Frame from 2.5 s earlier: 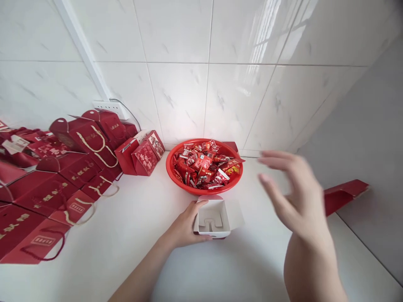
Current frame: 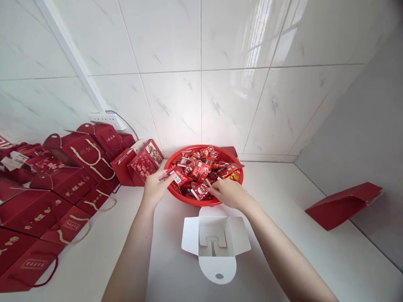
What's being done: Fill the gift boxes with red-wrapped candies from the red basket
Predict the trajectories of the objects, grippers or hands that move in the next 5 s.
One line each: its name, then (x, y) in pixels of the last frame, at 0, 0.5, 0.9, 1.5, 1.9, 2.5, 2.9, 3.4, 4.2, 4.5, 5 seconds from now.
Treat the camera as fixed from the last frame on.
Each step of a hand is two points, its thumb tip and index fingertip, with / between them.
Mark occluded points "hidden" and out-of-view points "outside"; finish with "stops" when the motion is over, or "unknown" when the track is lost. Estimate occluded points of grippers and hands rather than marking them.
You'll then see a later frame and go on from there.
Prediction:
small red gift box with white interior and rounded flap: (215, 239) (215, 239) (215, 239) (215, 239) (215, 239) (214, 246) (214, 244) (216, 244) (216, 244) (217, 247) (221, 255)
red candy packet with white rectangular label: (178, 177) (199, 179) (204, 184) (214, 193) (221, 215) (213, 249) (210, 251) (217, 254) stops
red candy packet with white round pattern: (201, 191) (201, 191) (201, 191) (201, 191) (201, 191) (201, 191) (201, 191) (206, 189) (219, 214) (216, 225) (215, 231)
left hand: (177, 174)/(175, 171) (200, 183)/(199, 180) (201, 183)/(203, 175) (209, 190)/(210, 184) (202, 201)/(204, 199) (203, 227)/(203, 228) (201, 223)/(202, 227) (207, 191)/(202, 183) (213, 211)/(210, 200) (215, 268)/(208, 215) (212, 281)/(204, 226)
right hand: (210, 187)/(219, 197) (209, 187)/(206, 183) (209, 191)/(205, 181) (213, 194)/(209, 186) (228, 212)/(214, 203) (221, 238)/(216, 248) (214, 245)/(216, 252) (218, 223)/(214, 228) (226, 207)/(216, 200) (219, 224)/(217, 224) (230, 219)/(224, 222)

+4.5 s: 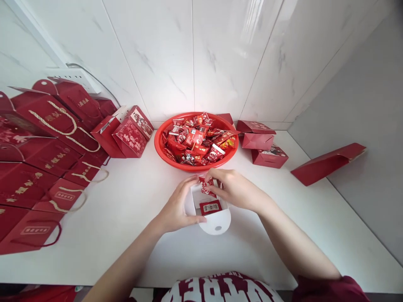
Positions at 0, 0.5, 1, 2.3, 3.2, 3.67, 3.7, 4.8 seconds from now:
small red gift box with white interior and rounded flap: (208, 205) (212, 211) (215, 215) (208, 202) (205, 199) stops
red candy packet with white round pattern: (208, 185) (208, 190) (208, 181) (206, 200) (201, 195) stops
small red candy: hidden hidden hidden hidden (199, 160) (194, 158) (193, 158) (198, 207)
left hand: (206, 221)/(200, 180) (203, 230)/(196, 188) (209, 238)/(208, 199) (205, 222)/(198, 179) (196, 215)/(195, 178) (195, 216)/(195, 180) (195, 216)/(195, 180) (184, 210)/(185, 188)
right hand: (211, 186)/(209, 186) (222, 180)/(216, 182) (216, 176)/(216, 175) (219, 194)/(212, 196) (214, 155)/(207, 160) (195, 161)/(192, 159) (196, 160)/(192, 159) (231, 210)/(231, 208)

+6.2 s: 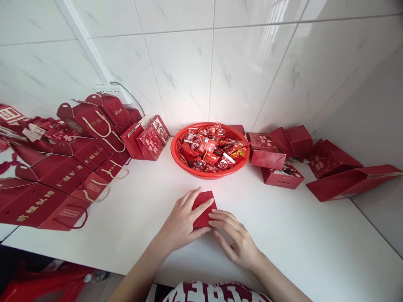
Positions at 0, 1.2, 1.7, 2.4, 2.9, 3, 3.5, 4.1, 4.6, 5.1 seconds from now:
small red gift box with white interior and rounded flap: (203, 210) (69, 142) (78, 134) stops
red floral gift box: (265, 150) (265, 150) (265, 150) (263, 145) (263, 195) (245, 193) (210, 200) (209, 211) (210, 213) (211, 216)
left hand: (210, 229)/(212, 201) (51, 121)/(51, 128) (137, 157)/(136, 142) (212, 217)/(220, 198) (213, 218)/(220, 199) (214, 220)/(221, 197) (201, 197)/(202, 178) (206, 188)/(201, 200) (202, 205)/(210, 199) (206, 202)/(210, 208)
right hand: (220, 234)/(209, 225) (230, 221)/(223, 213) (256, 180)/(254, 169) (247, 160)/(251, 141) (271, 189)/(279, 172) (273, 199)/(281, 185) (236, 204)/(235, 199) (222, 210)/(217, 200) (223, 209)/(218, 202) (219, 208)/(216, 208)

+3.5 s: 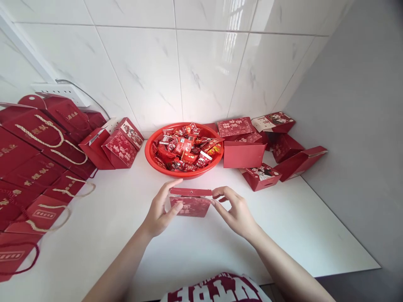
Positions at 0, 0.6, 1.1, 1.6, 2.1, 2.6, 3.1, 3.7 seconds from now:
red floral gift box: (190, 202) (191, 213) (191, 216) (194, 218) (197, 212) (194, 219) (194, 216) (196, 214)
left hand: (182, 201)/(181, 181) (186, 191)/(182, 204) (183, 209)/(190, 201) (187, 204)/(191, 211) (191, 197)/(193, 202) (184, 204)/(201, 200) (170, 208)/(180, 216) (190, 224)/(178, 215)
right hand: (216, 200)/(214, 197) (204, 210)/(197, 200) (204, 208)/(199, 203) (200, 208)/(197, 209) (204, 211)/(202, 207) (207, 228)/(206, 224) (211, 230)/(217, 223) (214, 218)/(220, 215)

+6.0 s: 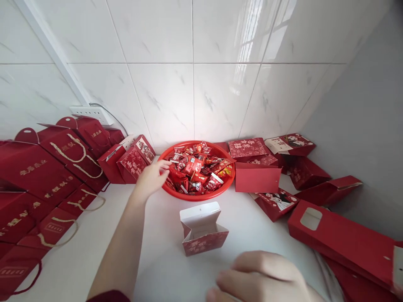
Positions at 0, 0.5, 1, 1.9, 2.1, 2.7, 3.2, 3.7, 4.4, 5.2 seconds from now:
red snack packet with yellow lettering: hidden hidden hidden (233, 163) (248, 147) (216, 139) (214, 151) stops
red candy packet with white edge: (213, 182) (213, 182) (213, 182) (213, 182) (213, 182) (213, 182) (213, 182) (218, 174) (201, 229) (205, 236)
left hand: (167, 170)/(172, 164) (165, 167)/(169, 166) (174, 175)/(175, 172) (187, 183)/(191, 184) (193, 197)/(194, 196) (186, 188)/(194, 190) (187, 188)/(191, 193) (196, 193)/(199, 193) (197, 237)/(204, 224) (192, 226)/(201, 225)

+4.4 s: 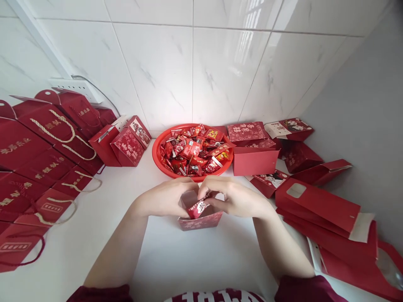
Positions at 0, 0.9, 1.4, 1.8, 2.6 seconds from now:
red candy packet with white edge: (198, 208) (201, 214) (203, 217) stops
left hand: (195, 214)/(202, 202) (190, 205)/(199, 203) (174, 169)/(182, 169) (174, 168)/(182, 169) (175, 168)/(181, 173)
right hand: (209, 201)/(203, 204) (214, 191)/(205, 197) (204, 166)/(206, 175) (199, 169)/(208, 182) (193, 171)/(202, 179)

